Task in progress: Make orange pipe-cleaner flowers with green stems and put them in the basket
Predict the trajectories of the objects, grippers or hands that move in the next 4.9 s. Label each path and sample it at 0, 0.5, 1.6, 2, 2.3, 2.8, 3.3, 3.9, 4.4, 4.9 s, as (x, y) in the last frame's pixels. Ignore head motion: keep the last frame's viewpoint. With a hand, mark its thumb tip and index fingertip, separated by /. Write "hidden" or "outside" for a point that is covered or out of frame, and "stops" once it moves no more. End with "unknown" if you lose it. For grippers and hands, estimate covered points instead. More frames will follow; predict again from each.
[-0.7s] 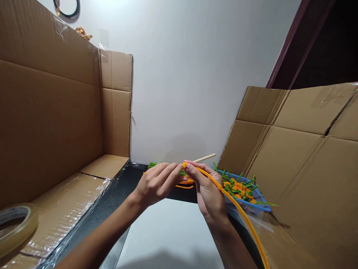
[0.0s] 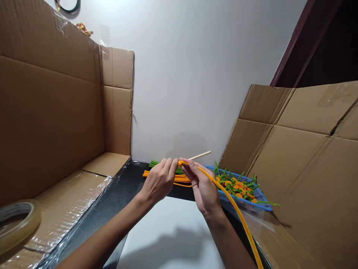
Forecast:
orange pipe cleaner: (219, 185) (205, 207) (200, 207) (209, 231) (217, 242) (190, 227) (177, 218) (182, 226) (182, 246) (181, 218)
thin wooden stick: (191, 158) (174, 182) (184, 205) (182, 205) (185, 212) (187, 236) (187, 214) (187, 230) (194, 253) (186, 216)
left hand: (172, 167)/(177, 162) (164, 185)/(160, 197) (173, 203)/(166, 219) (173, 202)/(170, 221) (175, 205)/(172, 229) (177, 230)/(168, 239) (177, 207)/(168, 228) (178, 223)/(172, 229) (184, 234)/(167, 249) (176, 214)/(172, 221)
right hand: (188, 161)/(185, 160) (172, 191)/(171, 189) (196, 208)/(191, 223) (175, 216)/(173, 210) (176, 221)/(173, 226) (176, 229)/(180, 237) (177, 226)/(178, 229) (179, 228)/(181, 239) (183, 246)/(185, 254) (187, 229)/(182, 226)

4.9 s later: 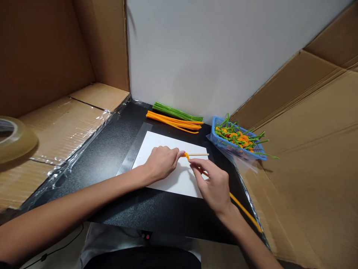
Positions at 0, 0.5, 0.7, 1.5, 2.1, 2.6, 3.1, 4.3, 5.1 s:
orange pipe cleaner: (187, 156) (184, 162) (187, 166) (188, 175) (191, 163) (191, 186) (192, 159) (193, 158) (195, 178)
thin wooden stick: (191, 155) (202, 168) (199, 171) (194, 179) (196, 161) (198, 191) (196, 158) (198, 158) (200, 182)
left hand: (182, 153)/(175, 156) (197, 168)/(174, 170) (194, 173)/(175, 172) (187, 178)/(174, 174) (191, 156)/(173, 167) (195, 180)/(173, 182) (189, 154)/(175, 166) (189, 153)/(173, 163) (191, 171)/(173, 177)
right hand: (194, 165)/(189, 162) (192, 167)/(189, 166) (192, 167)/(190, 168) (192, 168)/(192, 173) (195, 171)/(196, 172) (191, 178)/(193, 181) (192, 169)/(190, 176) (193, 167)/(193, 178) (199, 176)/(204, 186)

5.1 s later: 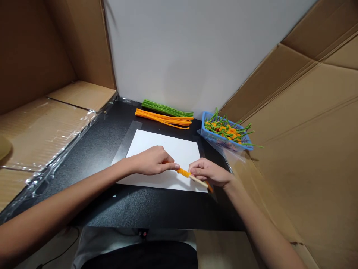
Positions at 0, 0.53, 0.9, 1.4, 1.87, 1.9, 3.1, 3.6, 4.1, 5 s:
orange pipe cleaner: (184, 173) (183, 151) (182, 171) (186, 172) (187, 162) (188, 165) (181, 159) (191, 160) (181, 165) (192, 160)
thin wooden stick: (190, 176) (183, 151) (182, 171) (187, 173) (189, 162) (190, 166) (183, 159) (192, 160) (183, 166) (193, 159)
left hand: (180, 166)/(164, 173) (178, 151)/(164, 157) (175, 165)/(162, 167) (180, 166)/(163, 171) (179, 156)/(163, 164) (180, 159)/(163, 167) (176, 159)/(164, 162) (183, 156)/(165, 166) (175, 163)/(162, 165) (185, 159)/(167, 169)
right hand: (188, 170)/(193, 180) (187, 165)/(184, 174) (189, 168)/(196, 177) (193, 171)/(201, 179) (192, 166)/(192, 176) (193, 168)/(194, 178) (198, 168)/(190, 162) (203, 161)/(204, 163) (196, 171)/(190, 169) (206, 154)/(201, 154)

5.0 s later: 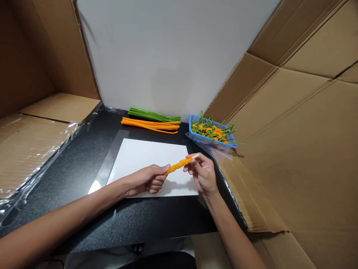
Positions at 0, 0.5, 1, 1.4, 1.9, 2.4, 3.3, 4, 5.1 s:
orange pipe cleaner: (178, 165) (179, 166) (179, 168) (175, 165) (171, 171) (171, 165) (170, 168) (170, 167) (165, 168)
thin wooden stick: (180, 164) (180, 165) (180, 168) (175, 165) (171, 171) (159, 162) hidden hidden hidden
left hand: (172, 165)/(155, 177) (173, 164)/(155, 179) (170, 164)/(154, 175) (165, 166)/(157, 169) (159, 169)/(158, 173) (155, 162)/(153, 161) (158, 165)/(154, 165) (156, 164)/(153, 166) (159, 168)/(156, 171)
right hand: (190, 158)/(187, 158) (192, 160)/(187, 159) (191, 160)/(188, 162) (188, 169)/(187, 166) (179, 175)/(181, 173) (183, 168)/(184, 167) (178, 173)/(179, 168) (179, 171)/(180, 168) (163, 171)/(163, 162)

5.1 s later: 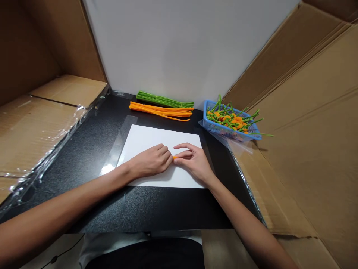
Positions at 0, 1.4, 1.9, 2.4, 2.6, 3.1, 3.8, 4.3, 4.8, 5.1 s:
orange pipe cleaner: (175, 158) (178, 159) (179, 161) (178, 162) (176, 161) (169, 148) (161, 134) (167, 127) stops
thin wooden stick: hidden hidden hidden hidden hidden (146, 146) (218, 147) (208, 135) hidden hidden
left hand: (169, 157)/(165, 159) (170, 159)/(175, 157) (178, 163)/(176, 166) (177, 164)/(176, 168) (175, 160)/(174, 162) (173, 159)/(171, 155) (162, 138)/(162, 136) (157, 104)/(159, 102) (159, 100)/(160, 102) (158, 98)/(160, 100)
right hand: (173, 160)/(174, 151) (178, 161)/(177, 161) (180, 163)/(177, 166) (178, 165)/(177, 167) (178, 161)/(178, 164) (180, 156)/(178, 166) (224, 152)/(225, 162) (212, 138)/(214, 141) (172, 105)/(170, 104) (171, 105)/(169, 105)

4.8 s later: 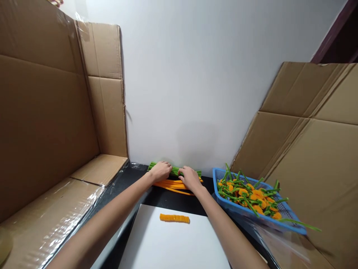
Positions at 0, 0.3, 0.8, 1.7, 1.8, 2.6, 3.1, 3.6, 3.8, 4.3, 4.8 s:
orange pipe cleaner: (175, 218) (175, 218) (175, 218) (175, 218) (175, 218) (175, 218) (175, 218) (179, 213) (181, 215) (183, 221) (184, 223)
green pipe cleaner: hidden hidden hidden hidden (173, 173) (218, 187) (213, 182) (253, 226) (246, 226) (237, 224) (230, 222)
right hand: (180, 176)/(179, 174) (180, 175)/(179, 175) (183, 175)/(181, 176) (181, 175)/(179, 177) (181, 175)/(179, 176) (163, 229)/(163, 223) (188, 226)/(189, 226) (201, 215)/(202, 217) (200, 216)/(200, 218) (194, 220)/(195, 222) (194, 220)/(195, 223)

